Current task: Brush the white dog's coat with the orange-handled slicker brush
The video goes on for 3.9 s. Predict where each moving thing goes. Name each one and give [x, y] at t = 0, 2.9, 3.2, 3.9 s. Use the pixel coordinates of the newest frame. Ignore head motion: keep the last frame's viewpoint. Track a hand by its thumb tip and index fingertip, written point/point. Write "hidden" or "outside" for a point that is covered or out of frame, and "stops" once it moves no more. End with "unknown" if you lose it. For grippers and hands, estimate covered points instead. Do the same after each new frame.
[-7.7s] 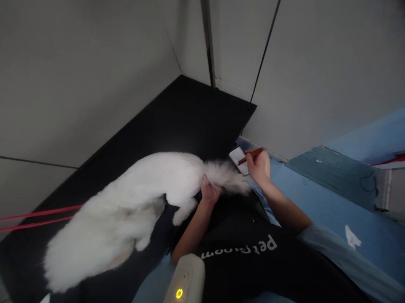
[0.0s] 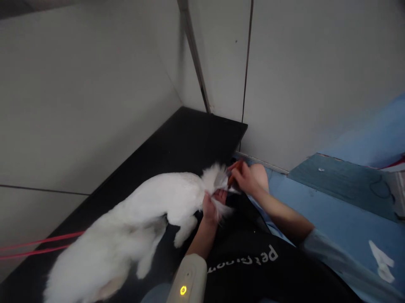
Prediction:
orange-handled slicker brush: [232, 178] [236, 188] [233, 192] [240, 175]
left hand: [207, 187]/[215, 179] [220, 199]/[224, 201] [229, 205]/[229, 201] [225, 208]/[226, 208]
right hand: [235, 166]/[235, 166] [236, 174]/[238, 176] [235, 178]/[236, 179] [240, 174]/[238, 174]

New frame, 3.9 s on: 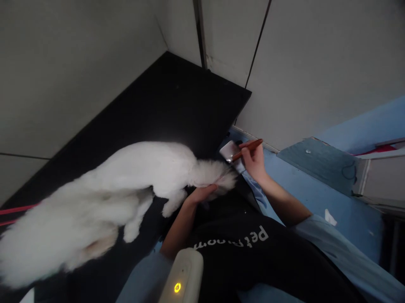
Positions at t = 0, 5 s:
orange-handled slicker brush: [238, 152] [225, 171]

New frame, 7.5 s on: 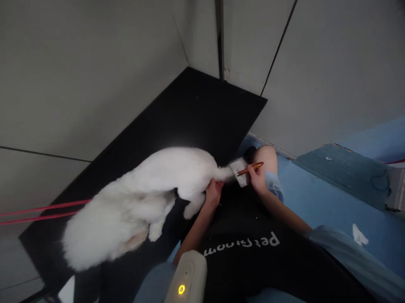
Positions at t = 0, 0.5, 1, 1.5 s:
orange-handled slicker brush: [244, 171] [261, 177] [221, 185] [207, 175]
left hand: [212, 173]/[216, 170] [222, 185]/[223, 185] unknown
right hand: [244, 166]/[245, 168] [261, 170]/[265, 172] [228, 184]/[226, 183] [214, 162]/[212, 160]

